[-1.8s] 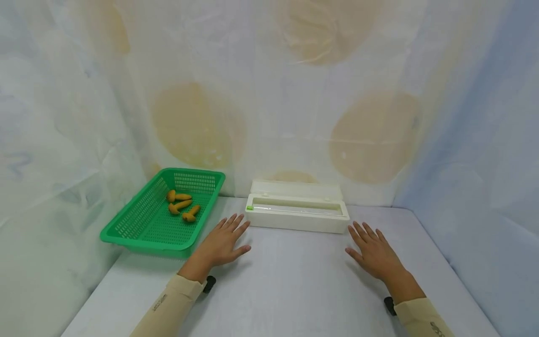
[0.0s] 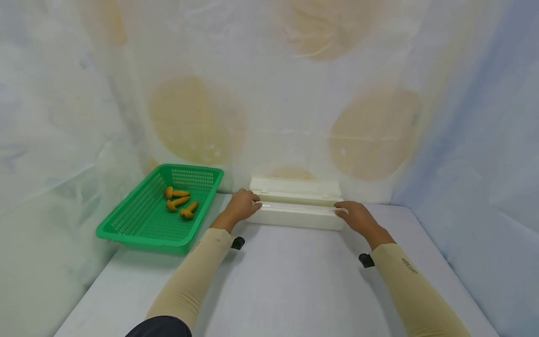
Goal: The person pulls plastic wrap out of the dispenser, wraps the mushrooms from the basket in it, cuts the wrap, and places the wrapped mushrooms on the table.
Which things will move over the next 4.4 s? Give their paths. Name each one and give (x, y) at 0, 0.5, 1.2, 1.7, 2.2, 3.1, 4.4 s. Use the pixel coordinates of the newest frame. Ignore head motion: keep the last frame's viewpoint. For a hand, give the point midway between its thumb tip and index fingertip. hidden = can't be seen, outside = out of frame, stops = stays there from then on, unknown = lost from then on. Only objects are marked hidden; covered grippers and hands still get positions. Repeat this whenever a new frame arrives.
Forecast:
clear plastic wrap sheet: (298, 205) (296, 205) (293, 202) (292, 201) (293, 200) (295, 198) (297, 191)
left hand: (265, 204) (266, 205) (265, 197) (263, 202) (260, 197) (260, 192) (258, 180)
right hand: (340, 210) (333, 208) (329, 207) (330, 205) (334, 206) (340, 202) (345, 187)

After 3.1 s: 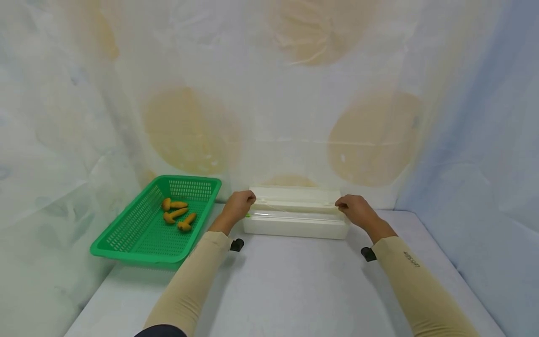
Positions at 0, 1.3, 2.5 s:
clear plastic wrap sheet: (296, 205) (298, 198) (298, 193)
left hand: (259, 200) (257, 188) (257, 177)
right hand: (342, 208) (347, 193) (352, 182)

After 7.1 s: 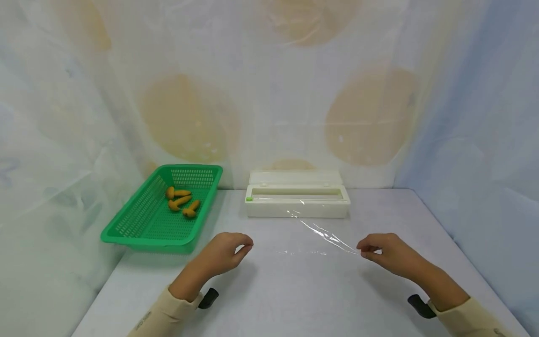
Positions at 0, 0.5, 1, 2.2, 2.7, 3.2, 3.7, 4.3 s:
left hand: (255, 249) (257, 260) (258, 263) (256, 269) (251, 273) (254, 271) (253, 263) (252, 267)
right hand: (364, 254) (356, 264) (354, 267) (353, 270) (354, 272) (354, 270) stops

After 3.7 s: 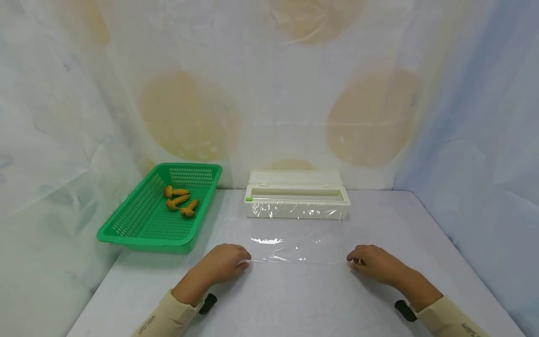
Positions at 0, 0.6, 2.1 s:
left hand: (252, 265) (251, 268) (219, 214)
right hand: (353, 268) (357, 270) (360, 210)

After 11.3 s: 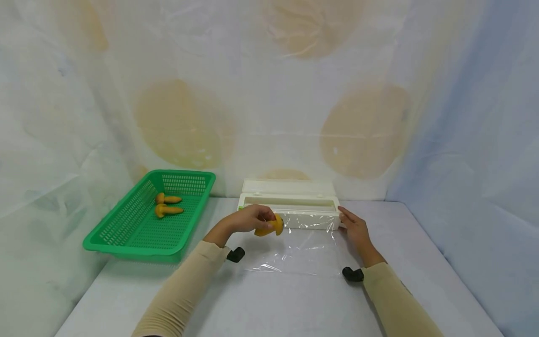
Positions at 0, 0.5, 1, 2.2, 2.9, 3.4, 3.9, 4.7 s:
yellow-brown mushroom: (270, 227) (276, 234) (284, 241) (288, 250) stops
left hand: (278, 227) (284, 234) (291, 241) (297, 248) (298, 250) (296, 250) (284, 248) (273, 254)

